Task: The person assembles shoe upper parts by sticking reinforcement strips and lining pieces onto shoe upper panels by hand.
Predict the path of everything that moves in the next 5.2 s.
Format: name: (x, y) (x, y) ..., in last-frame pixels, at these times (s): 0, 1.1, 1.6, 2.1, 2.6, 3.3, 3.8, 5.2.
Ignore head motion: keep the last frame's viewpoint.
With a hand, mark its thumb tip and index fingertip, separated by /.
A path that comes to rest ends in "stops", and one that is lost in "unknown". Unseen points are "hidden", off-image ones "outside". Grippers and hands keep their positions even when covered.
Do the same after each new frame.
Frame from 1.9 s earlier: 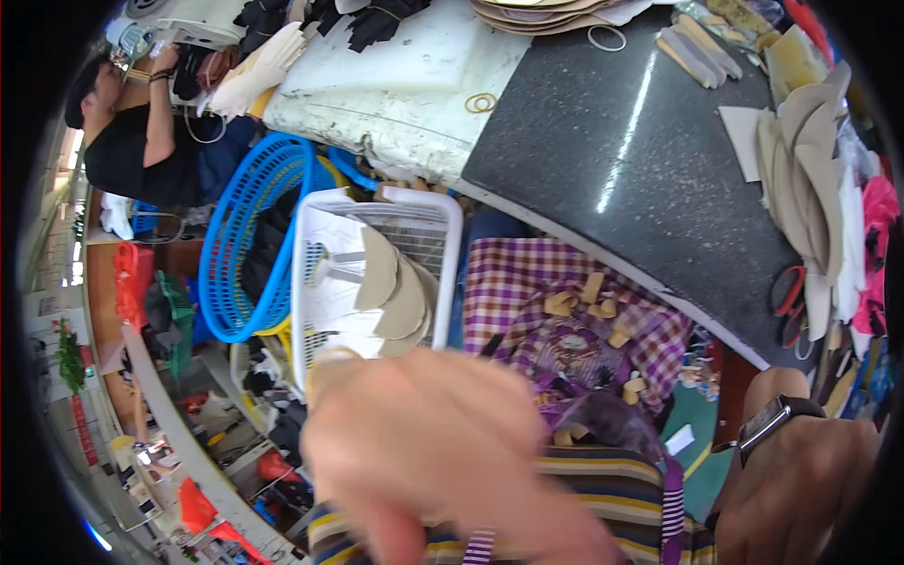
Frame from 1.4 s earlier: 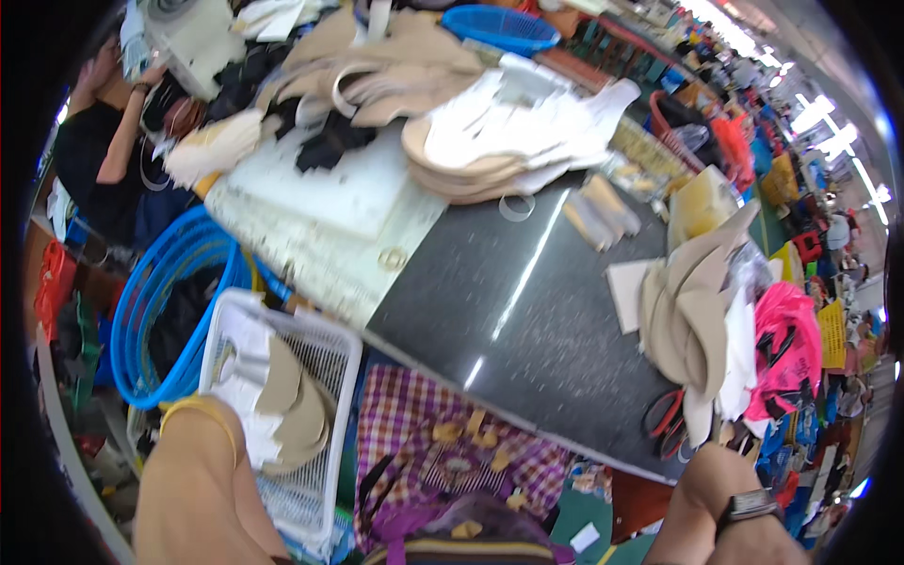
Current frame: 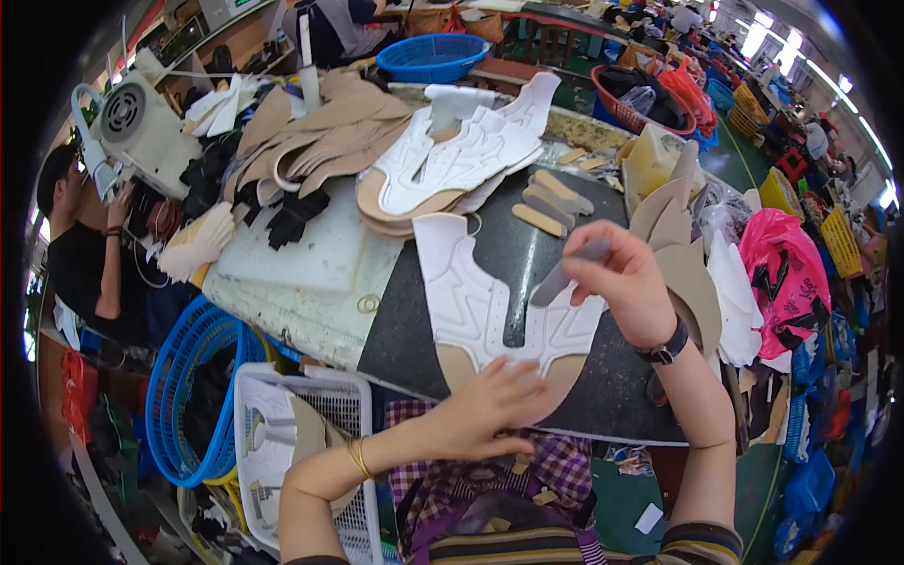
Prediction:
gray reinforcement strip: (565, 274) (538, 370) (546, 328) (527, 313) (535, 315) stops
gray reinforcement strip: hidden hidden hidden hidden (516, 283) (504, 387) (500, 323) (500, 306)
tan backing paper strip: hidden (544, 367) (580, 424) (551, 356) hidden hidden hidden hidden
tan backing paper strip: hidden hidden hidden hidden hidden (499, 370) (488, 399) hidden
left hand: (516, 411)/(542, 388) (536, 345)/(538, 369) (536, 441)/(537, 432) (528, 365)/(523, 355) (491, 401)/(486, 414) (497, 364)/(503, 388) (474, 391)/(470, 374) (512, 394)/(515, 393)
right hand: (572, 261)/(569, 243) (549, 375)/(535, 346) (554, 307)/(555, 303) (543, 264)/(545, 268) (537, 281)/(528, 269) (519, 363)/(508, 345) (507, 291)/(506, 294) (741, 296)/(737, 277)

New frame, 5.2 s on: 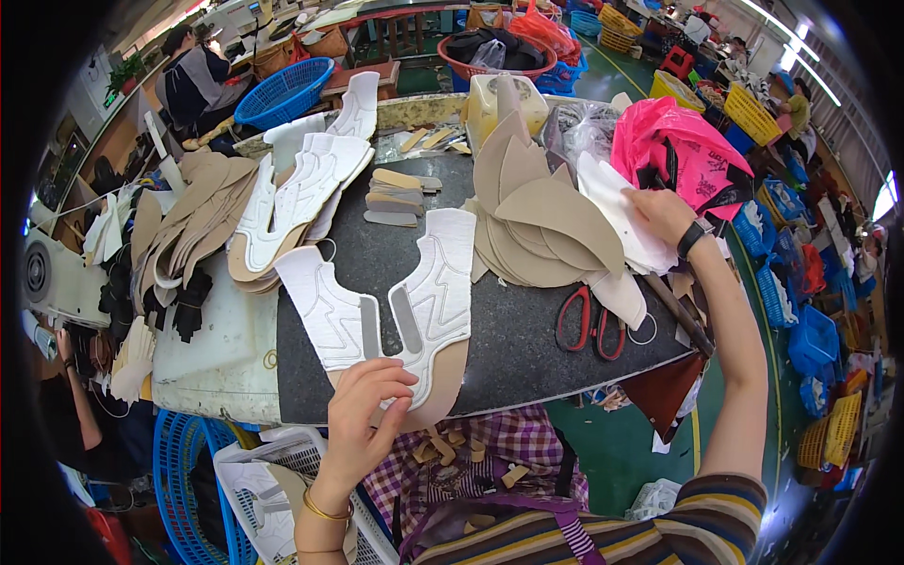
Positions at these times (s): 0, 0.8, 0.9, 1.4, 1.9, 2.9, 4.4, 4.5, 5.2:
white crescent toe reinforcement: (621, 212) (379, 347) (361, 338) (403, 351) (363, 299) (377, 384) (424, 395) (425, 395) (426, 384)
left hand: (403, 398)/(404, 397) (399, 350)/(404, 359) (399, 346)/(401, 357) (383, 322)/(393, 346) (393, 322)/(403, 314) (335, 383)/(363, 364) (410, 429)/(419, 399) (409, 426)/(419, 398) (400, 426)/(410, 404)
right hand: (641, 203)/(629, 186) (409, 383)/(384, 339) (404, 371)/(386, 338) (403, 340)/(389, 317) (403, 316)/(389, 291) (423, 413)/(389, 384) (456, 360)/(455, 339) (459, 356)/(457, 333) (480, 411)/(448, 390)

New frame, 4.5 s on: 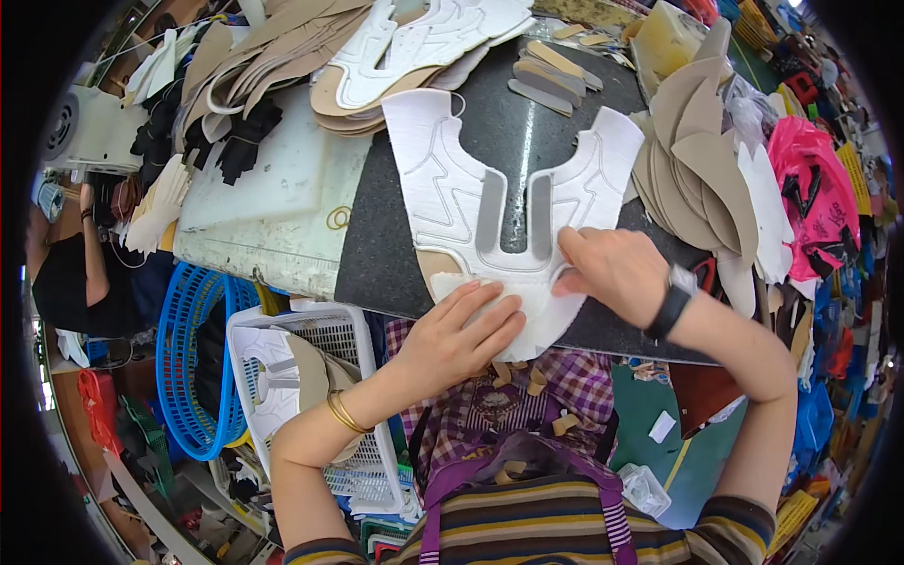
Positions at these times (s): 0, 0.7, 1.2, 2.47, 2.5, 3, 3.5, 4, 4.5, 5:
white shoe upper with tan toe edge: (513, 263) (513, 263) (513, 263) (513, 263) (513, 263) (513, 263) (459, 323) (289, 402) stops
white shoe upper with tan toe edge: (379, 71) (379, 71) (379, 71) (379, 71) (379, 71) (379, 71) (379, 71) (379, 71) (477, 131) (510, 270)
gray reinforcement strip: (490, 213) (490, 213) (490, 213) (490, 213) (490, 213) (490, 213) (443, 279) hidden hidden hidden
tan crescent toe lining: (718, 185) (718, 185) (718, 185) (532, 308) (532, 308) (544, 300) (498, 342) (335, 401) stops
left hand: (488, 342)/(515, 314) (483, 340)/(505, 319) (466, 348)/(490, 331) (455, 272)/(443, 282) (455, 272)/(441, 282) (516, 326)/(530, 285) (464, 387)/(466, 376) (348, 316)/(341, 301) (447, 193)/(459, 179) (514, 358)/(554, 321)
right hand: (570, 279)/(578, 253) (572, 348)/(551, 315) (590, 364)/(572, 318) (591, 262)/(597, 258) (590, 262)/(598, 257) (583, 261)/(596, 244) (599, 342)/(595, 328) (554, 332)/(546, 325) (559, 81)/(563, 73) (573, 59)/(569, 54)

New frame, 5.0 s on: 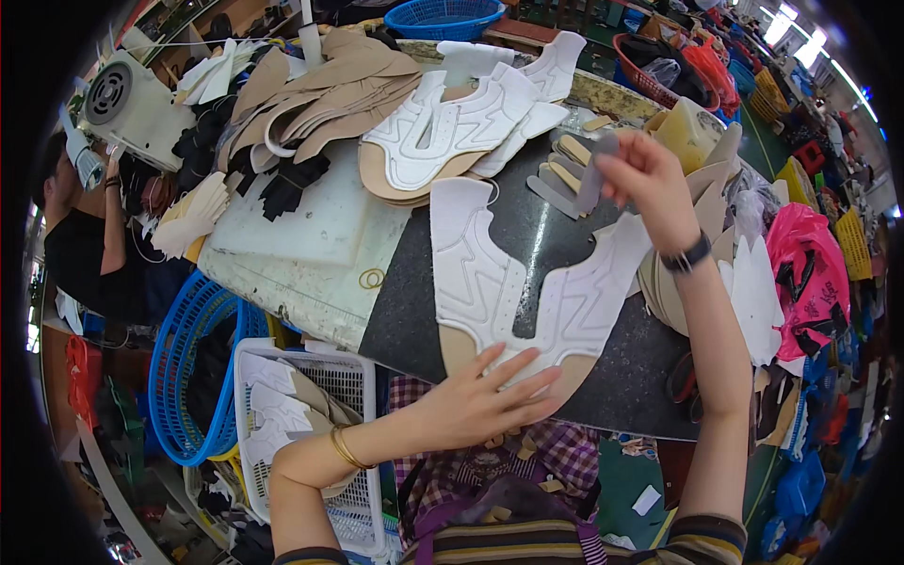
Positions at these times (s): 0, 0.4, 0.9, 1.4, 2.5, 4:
gray reinforcement strip: (595, 175) (579, 319) (592, 334) (554, 303) stops
small bunch of gray strips: (554, 195) (554, 195) (554, 195) (554, 195) (563, 182) (526, 195)
tan backing paper strip: hidden hidden (582, 388) (576, 321) hidden hidden
left hand: (517, 424)/(558, 395) (553, 341)/(553, 349) (578, 401)/(568, 420) (540, 358)/(541, 341) (547, 252)/(542, 238) (494, 247)/(482, 256)
right hand: (604, 160)/(600, 153) (587, 299)/(585, 282) (592, 308)/(586, 292) (554, 285)/(554, 284) (576, 173)/(579, 170) (538, 206)/(540, 195)

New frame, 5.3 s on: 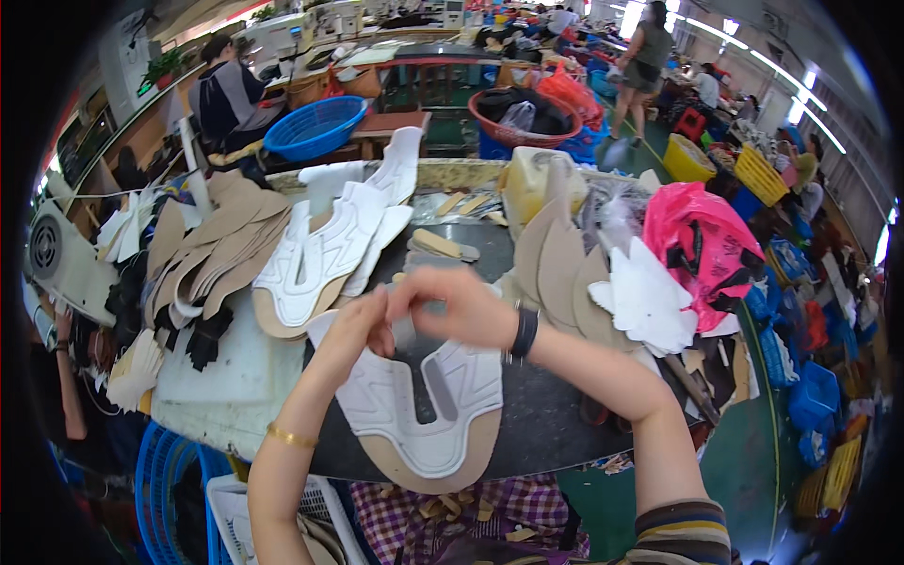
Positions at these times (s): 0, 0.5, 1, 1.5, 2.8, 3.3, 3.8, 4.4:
gray reinforcement strip: (401, 322) (426, 434) (448, 388) (419, 391) (405, 390) stops
white crescent toe reinforcement: hidden (654, 296) (654, 296) (654, 296) (649, 296) (645, 296) (606, 309) (531, 379)
tan backing paper strip: hidden hidden (458, 491) (432, 430) hidden hidden hidden hidden
left hand: (385, 296)/(397, 318) (402, 431)/(414, 440) (457, 507)/(450, 516) (410, 434)/(399, 427) (614, 356)/(614, 342) (619, 339)/(617, 329) (600, 337)/(613, 336) (539, 384)/(539, 379)
right hand: (416, 321)/(402, 314) (429, 432)/(422, 413) (461, 358)/(455, 354) (419, 366)/(416, 364) (663, 317)/(661, 315) (657, 313)/(661, 311) (622, 367)/(628, 351) (558, 376)/(551, 359)

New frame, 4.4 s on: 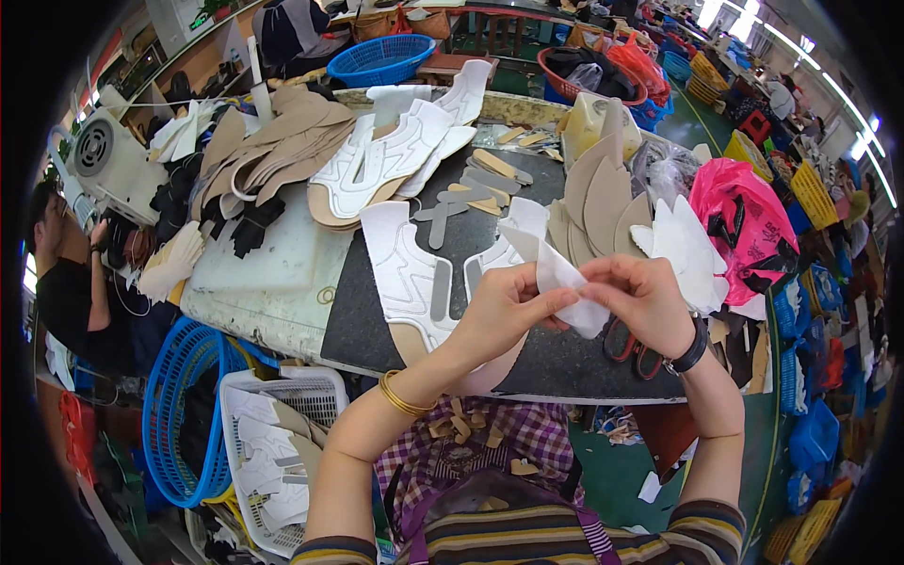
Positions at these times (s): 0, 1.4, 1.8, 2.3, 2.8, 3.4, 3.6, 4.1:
white crescent toe reinforcement: (562, 282) (403, 311) (409, 319) (465, 362) (466, 363) (468, 366) (466, 371) (466, 352)
left hand: (568, 294)/(569, 294) (406, 330)/(411, 333) (430, 420)/(465, 404) (418, 332)/(418, 342) (440, 374)/(428, 362) (451, 395)/(469, 369) (446, 401)/(461, 377) (438, 384)/(455, 367)
right hand: (587, 293)/(583, 277) (460, 275)/(458, 272) (488, 331)/(475, 315) (498, 340)/(499, 338) (501, 348)/(500, 344) (511, 336)/(523, 311) (505, 376)/(502, 344) (520, 379)/(499, 360)

